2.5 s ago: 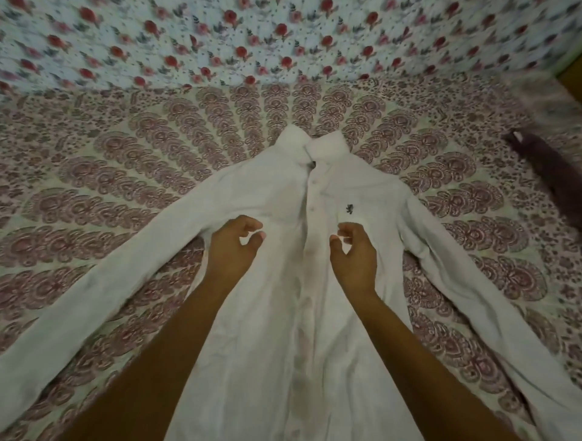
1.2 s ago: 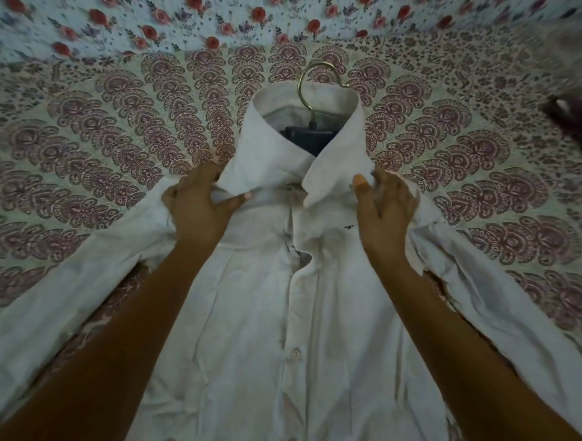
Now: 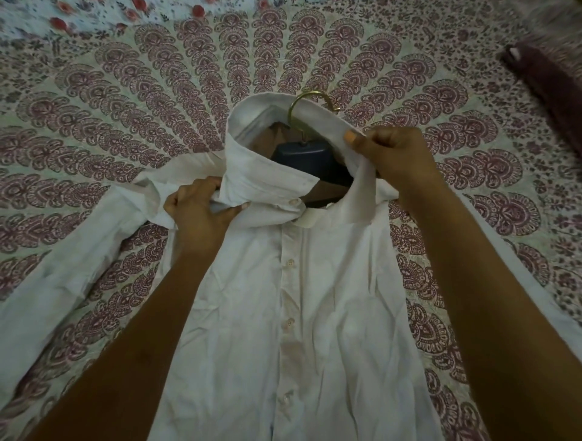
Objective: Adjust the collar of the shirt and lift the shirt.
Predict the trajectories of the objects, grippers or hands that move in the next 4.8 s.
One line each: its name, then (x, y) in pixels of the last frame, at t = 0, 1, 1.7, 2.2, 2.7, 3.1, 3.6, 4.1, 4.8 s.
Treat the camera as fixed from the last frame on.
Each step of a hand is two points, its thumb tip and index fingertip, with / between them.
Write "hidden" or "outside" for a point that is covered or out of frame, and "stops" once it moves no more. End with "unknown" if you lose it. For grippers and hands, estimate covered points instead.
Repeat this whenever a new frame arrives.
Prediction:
white button-up shirt: (291, 291) (287, 308) (283, 297) (285, 301) (286, 299) (287, 299) (289, 300) (289, 306) (288, 311)
black hanger with gold hook: (305, 156) (299, 152) (295, 169) (298, 171) (295, 165) (289, 168) (293, 189) (296, 194) (300, 172)
left hand: (247, 200)/(226, 188) (241, 201)/(220, 187) (238, 212)/(222, 197) (243, 215)/(226, 198) (248, 212)/(227, 200) (216, 182)/(230, 165) (293, 152)/(285, 149) (283, 155)/(287, 164) (236, 180)/(236, 181)
right hand: (348, 134)/(362, 162) (362, 161)/(343, 164) (329, 111)/(330, 129) (333, 147)/(337, 163) (346, 161)/(332, 165) (317, 191)/(336, 178) (319, 206)/(337, 192) (324, 211)/(337, 199) (326, 196)/(342, 186)

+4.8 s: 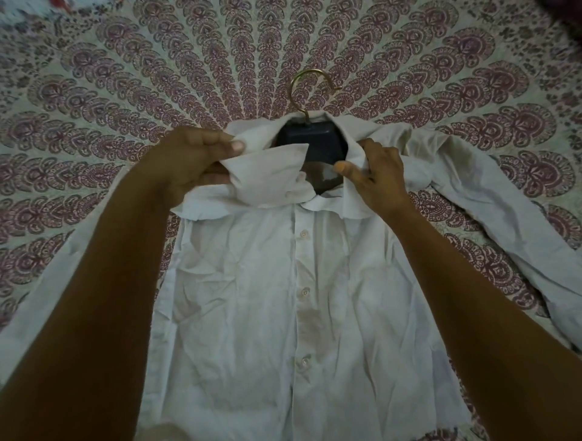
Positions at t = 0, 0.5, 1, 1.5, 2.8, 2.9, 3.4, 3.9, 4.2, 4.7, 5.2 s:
white button-up shirt: (303, 277) (303, 281) (303, 281) (302, 279) (308, 283) (319, 289) hidden hidden hidden hidden hidden
black hanger with gold hook: (309, 136) (308, 136) (308, 133) (308, 133) (321, 125) (333, 106) hidden hidden hidden hidden hidden
left hand: (243, 146)/(244, 147) (237, 192)/(238, 195) (236, 202)/(245, 196) (254, 225)/(252, 206) (235, 188)/(231, 173) (257, 186)/(233, 150) unknown
right hand: (338, 159)/(354, 150) (334, 158)/(354, 146) (337, 156)/(354, 147) (338, 156)/(354, 142) (358, 151)/(367, 144) (378, 138)/(385, 136) unknown

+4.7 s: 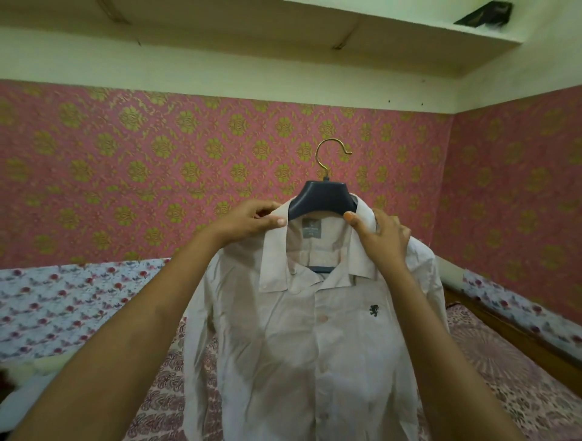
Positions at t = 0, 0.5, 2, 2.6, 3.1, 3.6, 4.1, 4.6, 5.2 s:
white button-up shirt: (318, 336) (320, 319) (278, 320) (292, 322) (294, 327) (301, 330) (295, 327) (285, 323) (279, 331)
black hanger with gold hook: (325, 195) (324, 186) (290, 191) (309, 191) (313, 192) (323, 196) (304, 197) (284, 189) (279, 198)
left hand: (285, 221)/(289, 222) (293, 205)/(286, 212) (246, 185)/(230, 205) (223, 218)/(228, 223) (210, 226)/(216, 219) (198, 235)/(200, 238) (273, 225)/(272, 212) (254, 215)/(251, 203) (251, 218)/(243, 217)
right hand: (349, 212)/(364, 220) (387, 211)/(377, 222) (320, 231)/(350, 234) (332, 226)/(367, 241) (338, 228)/(371, 243) (349, 234)/(381, 246) (330, 233)/(364, 240) (388, 241)/(381, 242) (383, 256)/(385, 255)

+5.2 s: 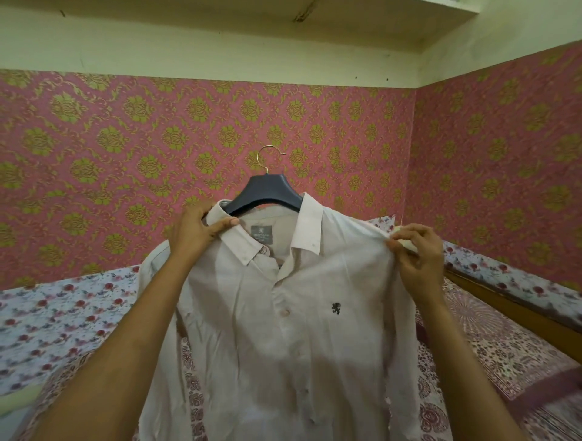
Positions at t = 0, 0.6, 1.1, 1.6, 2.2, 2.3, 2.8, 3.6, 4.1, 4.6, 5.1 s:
white button-up shirt: (287, 336) (292, 342) (303, 344) (323, 359) outside outside hidden hidden hidden hidden hidden
black hanger with gold hook: (268, 188) (293, 198) (299, 202) (336, 195) hidden hidden hidden hidden hidden hidden hidden
left hand: (241, 215)/(227, 213) (260, 228)/(248, 218) (266, 234)/(255, 242) (290, 226)/(263, 240) outside unknown
right hand: (388, 241)/(390, 239) (335, 233)/(360, 246) (340, 237)/(364, 241) (381, 241)/(420, 253) unknown

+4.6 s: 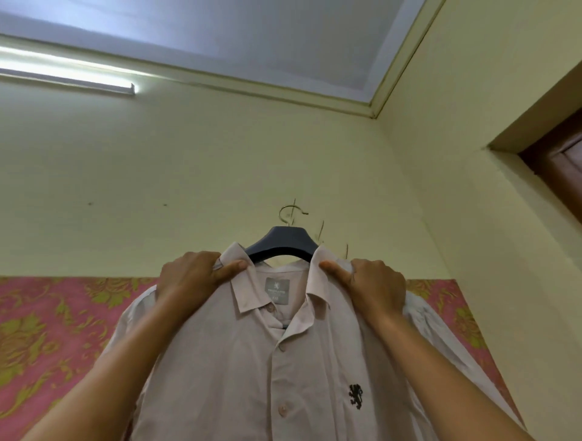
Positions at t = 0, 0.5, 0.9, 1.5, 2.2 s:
white button-up shirt: (284, 368) (283, 321) (287, 319) (286, 337) (298, 423)
black hanger with gold hook: (287, 239) (283, 223) (288, 230) (289, 246) (292, 251)
left hand: (245, 260)/(217, 274) (254, 230)/(227, 243) (260, 230)/(232, 242) (256, 248)/(235, 251) (243, 371)/(228, 332)
right hand: (324, 270)/(356, 286) (313, 239)/(340, 251) (315, 236)/(341, 253) (320, 263)/(332, 259) (336, 361)/(345, 327)

